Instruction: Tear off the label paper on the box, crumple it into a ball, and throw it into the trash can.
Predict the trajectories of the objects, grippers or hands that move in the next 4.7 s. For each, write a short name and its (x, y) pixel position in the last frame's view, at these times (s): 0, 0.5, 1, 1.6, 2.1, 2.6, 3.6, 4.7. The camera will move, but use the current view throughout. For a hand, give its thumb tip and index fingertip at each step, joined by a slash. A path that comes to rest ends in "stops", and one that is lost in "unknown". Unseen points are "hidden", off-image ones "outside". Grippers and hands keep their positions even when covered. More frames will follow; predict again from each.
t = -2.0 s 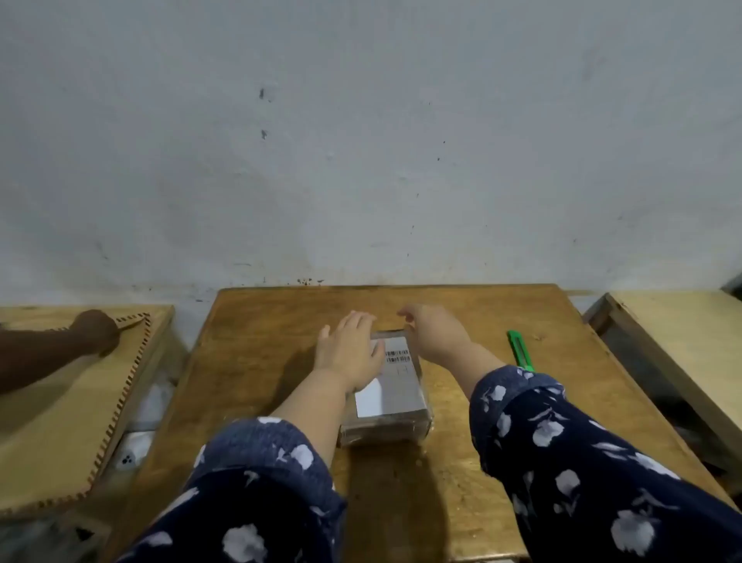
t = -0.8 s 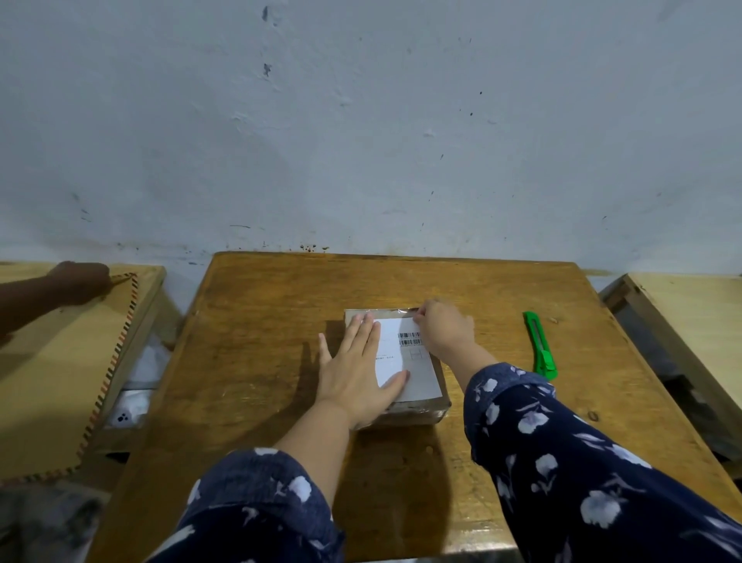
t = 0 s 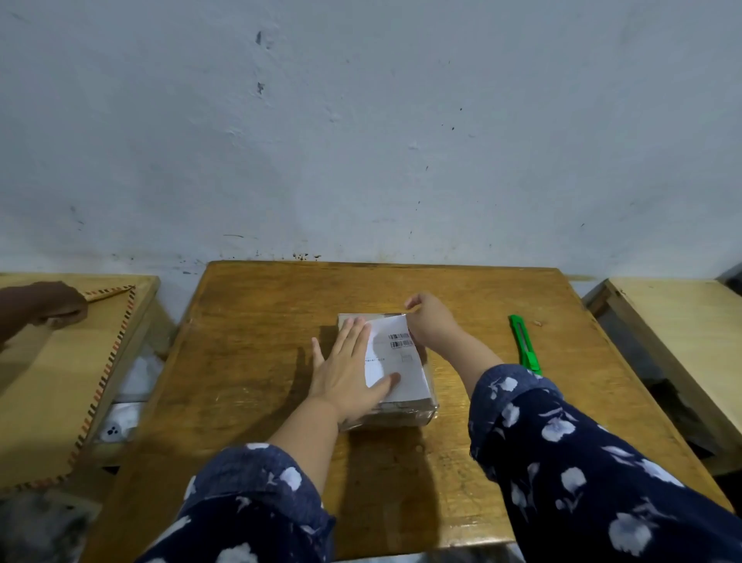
white barcode label: (392, 358) (388, 358) (388, 362) (394, 362) (420, 347) (460, 356) outside outside
left hand: (399, 367)/(367, 316) (394, 404)/(351, 332) (397, 409)/(349, 333) (394, 408)/(351, 333) (393, 408)/(351, 335) (441, 348)/(437, 325) (460, 498)/(461, 497) outside
right hand: (415, 314)/(405, 313) (415, 316)/(403, 318) (387, 330)/(390, 326) (421, 321)/(422, 331) (452, 319)/(446, 320) (481, 311)/(477, 321) (484, 501)/(475, 487) outside

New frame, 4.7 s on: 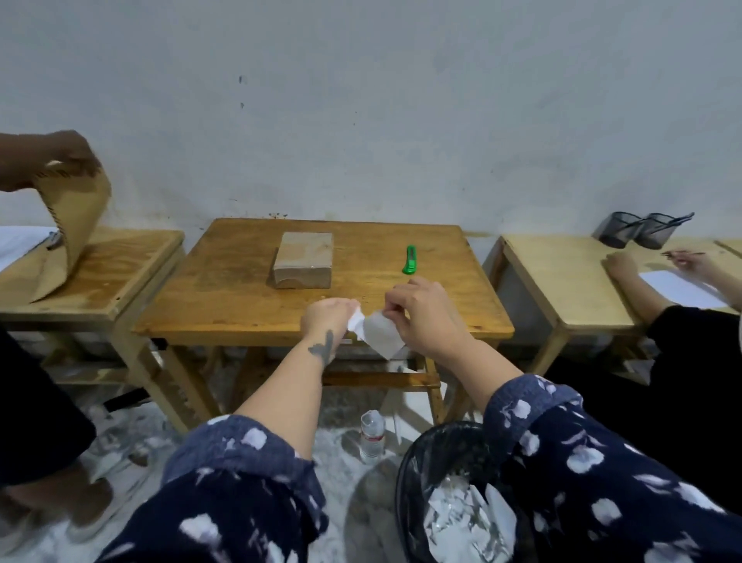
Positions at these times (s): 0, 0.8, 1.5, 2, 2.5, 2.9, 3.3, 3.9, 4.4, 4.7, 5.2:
white barcode label: (377, 331) (473, 339) (486, 350) (497, 350) (508, 356) (522, 373) (525, 430) hidden hidden hidden hidden
left hand: (357, 302)/(361, 304) (472, 318)/(470, 315) (489, 320)/(487, 327) (490, 324)/(478, 336) (507, 328)/(508, 330) (527, 373)/(511, 356) (529, 430)/(517, 411) (477, 523)/(475, 514) (480, 451)/(480, 449) (449, 355)/(449, 355) (353, 260)/(357, 261)
right hand: (389, 309)/(393, 319) (478, 321)/(477, 314) (485, 328)/(488, 336) (508, 331)/(515, 337) (510, 339)/(514, 346) (524, 359)/(529, 364) (535, 429)/(539, 431) (520, 525)/(518, 540) (511, 450)/(502, 458) (480, 352)/(473, 357) (388, 262)/(384, 269)

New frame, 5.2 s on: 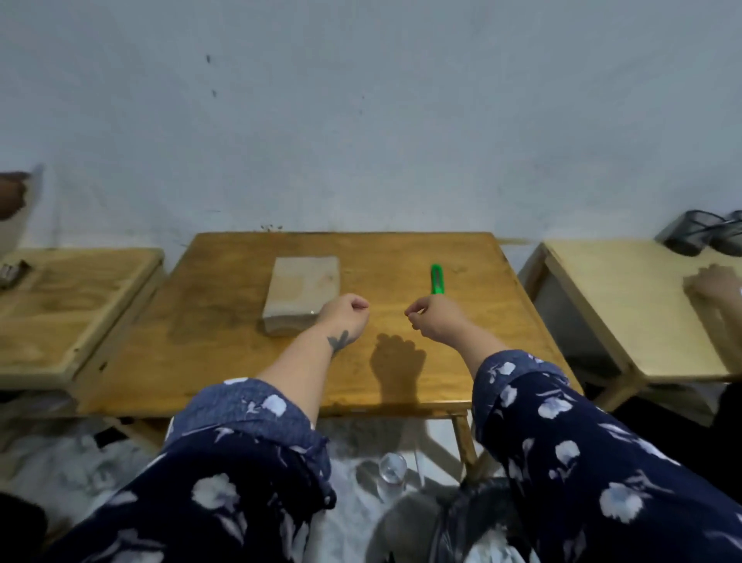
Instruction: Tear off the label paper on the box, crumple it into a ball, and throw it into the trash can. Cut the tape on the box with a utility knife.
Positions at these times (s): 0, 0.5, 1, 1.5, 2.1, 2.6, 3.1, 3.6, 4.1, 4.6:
green utility knife: (437, 281) (437, 281) (429, 274) (393, 249) (383, 247) (319, 240) (334, 235) stops
left hand: (364, 308)/(369, 306) (324, 283)/(316, 266) (336, 267)/(328, 252) (325, 254)/(299, 236) (321, 259)/(291, 243) stops
right hand: (411, 310)/(406, 317) (417, 292)/(415, 287) (428, 285)/(437, 276) (386, 258)/(390, 244) (375, 248)/(379, 233) (324, 230)/(312, 228) (320, 246)/(307, 228) (338, 241)/(320, 230) (326, 236)/(310, 227) (326, 245)/(312, 228)

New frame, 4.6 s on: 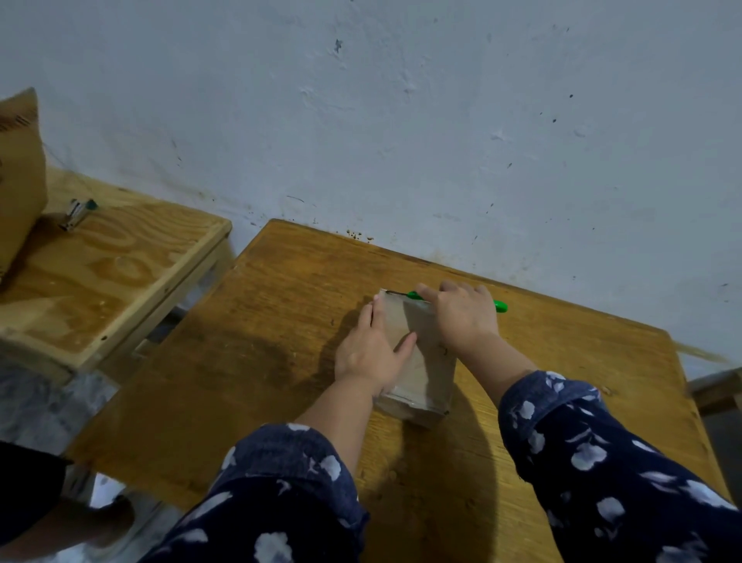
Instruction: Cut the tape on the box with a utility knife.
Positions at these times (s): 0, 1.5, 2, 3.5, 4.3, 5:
green utility knife: (451, 301) (517, 319) (553, 346) (425, 395) (436, 397) (479, 409)
left hand: (411, 330)/(375, 289) (414, 329)/(377, 289) (412, 327)/(376, 288) (372, 394)/(377, 315) stops
right hand: (430, 308)/(416, 275) (508, 315)/(474, 287) (544, 338)/(514, 307) (432, 390)/(397, 353) (429, 394)/(404, 363) (474, 405)/(436, 373)

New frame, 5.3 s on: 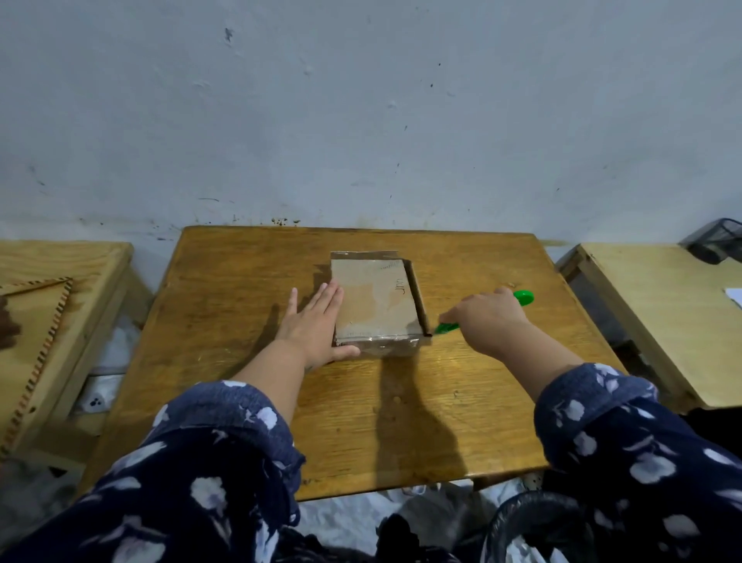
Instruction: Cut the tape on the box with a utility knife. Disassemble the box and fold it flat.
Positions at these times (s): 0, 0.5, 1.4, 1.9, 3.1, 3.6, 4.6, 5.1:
brown cardboard box: (378, 303) (378, 303) (378, 303) (378, 303) (377, 311) (375, 311) (360, 323) (347, 322)
green utility knife: (485, 312) (506, 330) (480, 295) (480, 285) stops
left hand: (361, 345)/(341, 281) (370, 346)/(341, 282) (405, 295)/(377, 260) (404, 294)/(377, 261) (386, 302)/(364, 267) (387, 301)/(365, 267) (341, 292)/(319, 262) (325, 299)/(296, 270)
right hand: (470, 317)/(435, 310) (509, 329)/(477, 292) (483, 284)/(485, 283) (435, 274)/(432, 262) (456, 315)/(458, 301) (433, 284)/(429, 265) (427, 324)/(434, 309) (393, 309)/(389, 288)

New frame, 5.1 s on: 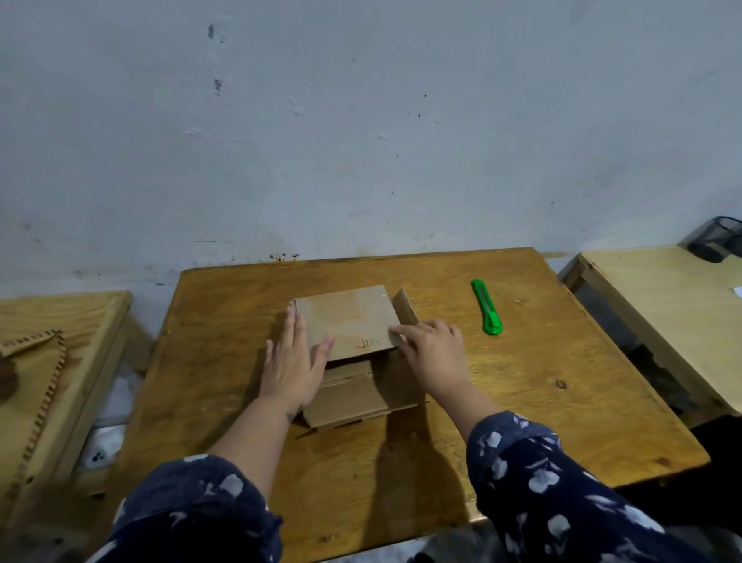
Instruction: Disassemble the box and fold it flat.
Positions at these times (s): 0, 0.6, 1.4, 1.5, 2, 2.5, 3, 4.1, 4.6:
brown cardboard box: (354, 356) (378, 357) (367, 331) (367, 331) (365, 329) (372, 365) (366, 367) (370, 362) (361, 353)
left hand: (330, 336)/(298, 307) (346, 346)/(325, 311) (339, 346)/(307, 294) (338, 346)/(307, 294) (333, 364)/(294, 304) (306, 376)/(263, 343) (259, 390)/(225, 358) (321, 334)/(309, 304) (284, 338)/(278, 298)
right hand: (401, 339)/(394, 318) (425, 275)/(416, 265) (399, 241)/(399, 226) (397, 240)/(399, 224) (361, 337)/(370, 306) (356, 390)/(371, 355) (356, 392)/(369, 355) (419, 274)/(424, 262) (414, 249)/(415, 230)

